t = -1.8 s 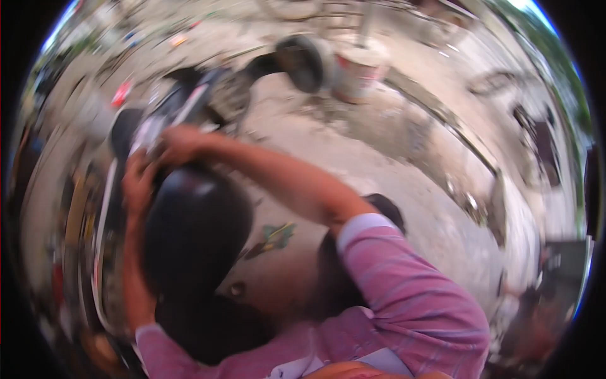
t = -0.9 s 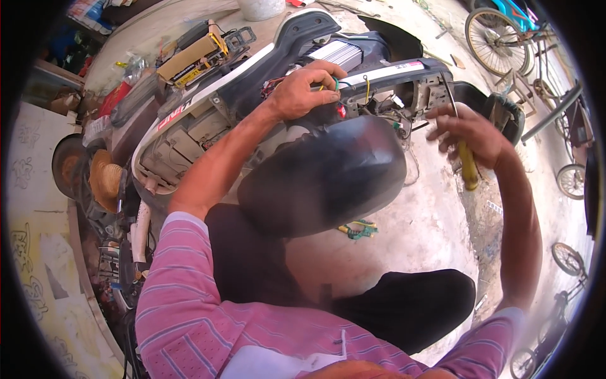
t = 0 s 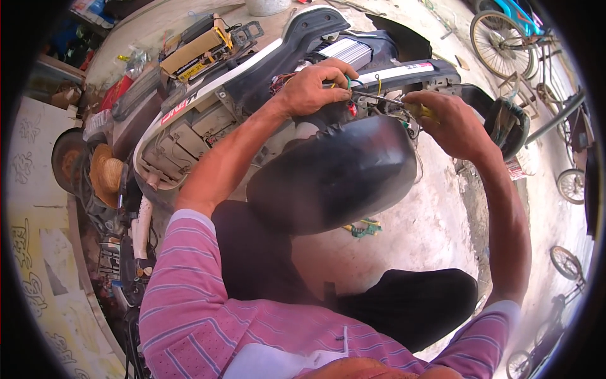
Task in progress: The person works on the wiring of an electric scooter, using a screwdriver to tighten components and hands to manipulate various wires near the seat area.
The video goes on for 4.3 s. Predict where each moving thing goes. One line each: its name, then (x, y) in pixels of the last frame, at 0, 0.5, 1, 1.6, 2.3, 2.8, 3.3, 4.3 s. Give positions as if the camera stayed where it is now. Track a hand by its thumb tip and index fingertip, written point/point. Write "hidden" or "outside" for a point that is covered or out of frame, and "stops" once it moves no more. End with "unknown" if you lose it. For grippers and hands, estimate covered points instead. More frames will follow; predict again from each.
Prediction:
yellow-handled screwdriver: (409, 107) (409, 106) (405, 97) (408, 106) (405, 99) (404, 91) (406, 92) (418, 99)
left hand: (347, 96)/(343, 92) (348, 97)/(344, 92) (348, 97)/(344, 92) (347, 96)/(344, 92) (347, 96)/(344, 92) (347, 96)/(344, 92) (341, 94)/(340, 88) (251, 213)/(246, 211)
right hand: (423, 116)/(410, 100) (420, 115)/(407, 97) (423, 101)/(408, 88) (421, 113)/(407, 98) (420, 106)/(407, 94) (424, 94)/(407, 85) (428, 97)/(407, 85) (433, 102)/(410, 90)

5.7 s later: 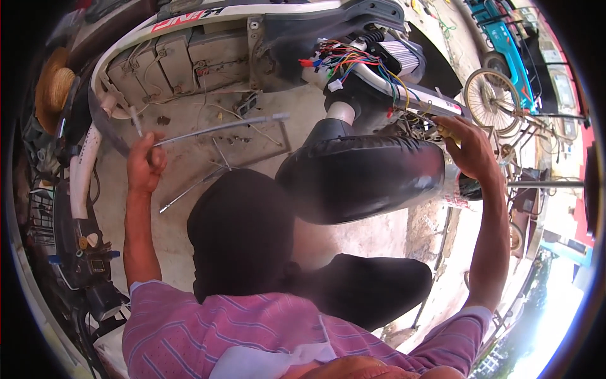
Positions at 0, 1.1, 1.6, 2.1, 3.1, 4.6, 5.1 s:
yellow-handled screwdriver: (439, 128) (439, 125) (439, 126) (446, 120) (438, 98) (471, 105) (446, 88)
metal T-handle socket wrench: (213, 129) (313, 108) (314, 106) (321, 108) (318, 110) stops
left hand: (148, 135)/(158, 138) (246, 104)/(259, 112) (248, 103)/(261, 110) (259, 106)/(270, 114) (260, 115)/(259, 119) (255, 115)/(258, 122) (254, 118)/(260, 124)
right hand: (451, 139)/(439, 119) (451, 140)/(439, 119) (450, 139)/(438, 118) (455, 134)/(445, 115) (434, 102)/(450, 102) (507, 102)/(499, 91) (477, 76)/(470, 74)

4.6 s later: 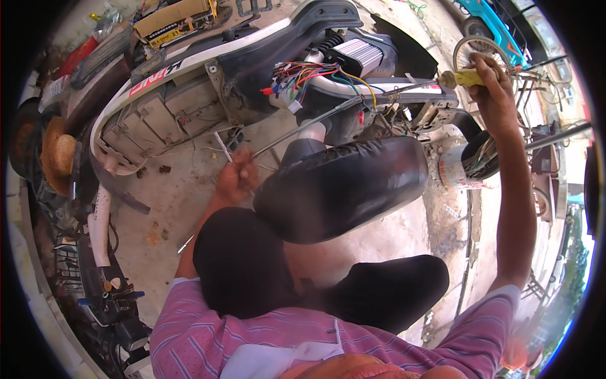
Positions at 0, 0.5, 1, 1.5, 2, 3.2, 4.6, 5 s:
yellow-handled screwdriver: (445, 81) (416, 72) (413, 70) (412, 70) (412, 71) (410, 70) (398, 70) (399, 71)
metal T-handle socket wrench: (294, 132) (294, 131) (295, 131) (295, 131) (296, 131) (294, 133) (282, 143) (281, 143)
left hand: (241, 150)/(245, 156) (241, 153)/(247, 158) (240, 155)/(248, 158) (240, 155)/(248, 158) (240, 154)/(248, 158) (240, 157)/(243, 157) (230, 176)/(234, 169) (229, 174)/(232, 168)
right hand: (480, 64)/(470, 55) (443, 47)/(437, 48) (437, 44)/(431, 45) (437, 45)/(431, 45) (437, 46)/(430, 45) (430, 46)/(427, 49) (422, 42)/(414, 40) (429, 47)/(417, 39)

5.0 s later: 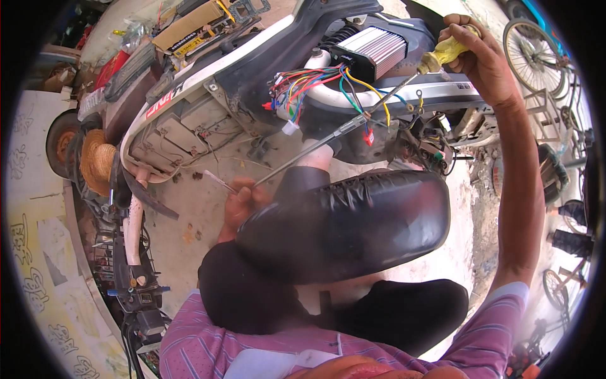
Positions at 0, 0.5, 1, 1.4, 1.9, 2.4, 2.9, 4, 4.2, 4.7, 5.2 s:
yellow-handled screwdriver: (427, 64) (427, 65) (425, 67) (424, 59) (432, 57) (431, 60) (432, 58) (436, 60) (434, 63) (440, 66) (448, 71)
left hand: (243, 191)/(248, 184) (242, 190)/(248, 183) (242, 189)/(248, 182) (240, 187)/(247, 182) (243, 185)/(255, 182) (247, 186)/(256, 184) (251, 185)/(258, 183) (243, 196)/(252, 190) (247, 199)/(253, 191) (253, 186)/(259, 186) (254, 183)/(261, 181)
right hand: (460, 29)/(444, 20) (458, 30)/(443, 23) (441, 31)/(442, 40) (440, 12)/(451, 21) (447, 12)/(443, 14) (470, 13)/(467, 27) (467, 11)/(461, 17) (478, 12)/(479, 29) (468, 18)/(467, 30) (504, 27)/(502, 48) (500, 28)/(482, 40)

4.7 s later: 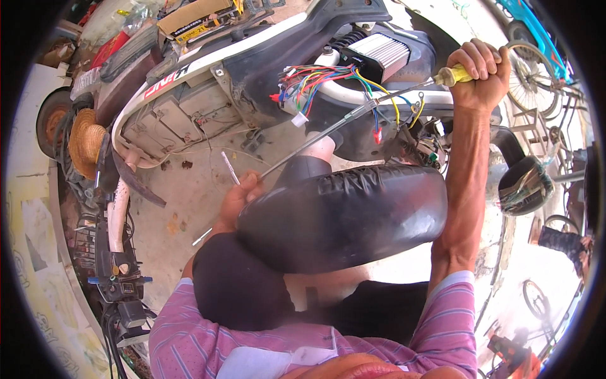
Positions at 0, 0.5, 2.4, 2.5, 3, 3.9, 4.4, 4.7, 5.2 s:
yellow-handled screwdriver: (443, 78) (450, 82) (404, 82) (428, 71) (468, 84) (462, 85) (454, 76) stops
metal T-handle socket wrench: (305, 146) (306, 144) (309, 140) (313, 141) (313, 137) stops
left hand: (248, 176)/(255, 176) (251, 173)/(257, 171) (260, 160)/(265, 163) (263, 160)/(267, 164) (262, 156)/(266, 159) stops
right hand: (506, 50)/(501, 68) (503, 50)/(484, 59) (473, 68)/(458, 65) (487, 61)/(471, 57) (523, 69)/(507, 81) (509, 69)/(495, 85) (494, 54)/(478, 62) (486, 40)/(470, 41) (484, 41)/(476, 49)

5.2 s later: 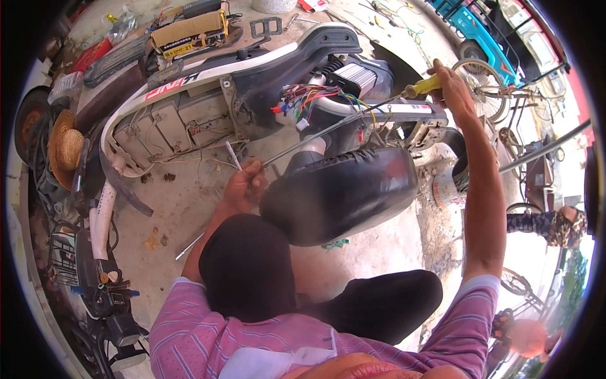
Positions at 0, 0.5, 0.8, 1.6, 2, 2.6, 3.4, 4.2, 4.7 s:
yellow-handled screwdriver: (409, 92) (410, 95) (410, 93) (412, 95) (416, 98) (424, 96) (418, 102) (406, 109) (413, 114)
metal T-handle socket wrench: (300, 144) (301, 145) (301, 144) (300, 144) (304, 145) (308, 140) (302, 146) (292, 141) (240, 163)
left hand: (254, 162)/(258, 165) (255, 162)/(257, 167) (255, 162)/(258, 166) (253, 162)/(255, 166) (257, 162)/(257, 167) (260, 162)/(261, 169) (256, 161)/(261, 166) (238, 158)/(248, 163) (200, 178)/(211, 184)
right hand: (434, 67)/(427, 73) (440, 73)/(431, 80) (450, 68)/(433, 67) (452, 68)/(435, 68) (450, 80)/(437, 77) (448, 84)/(436, 81) (450, 94)/(437, 80) (443, 95)/(434, 99) (448, 111)/(435, 113)

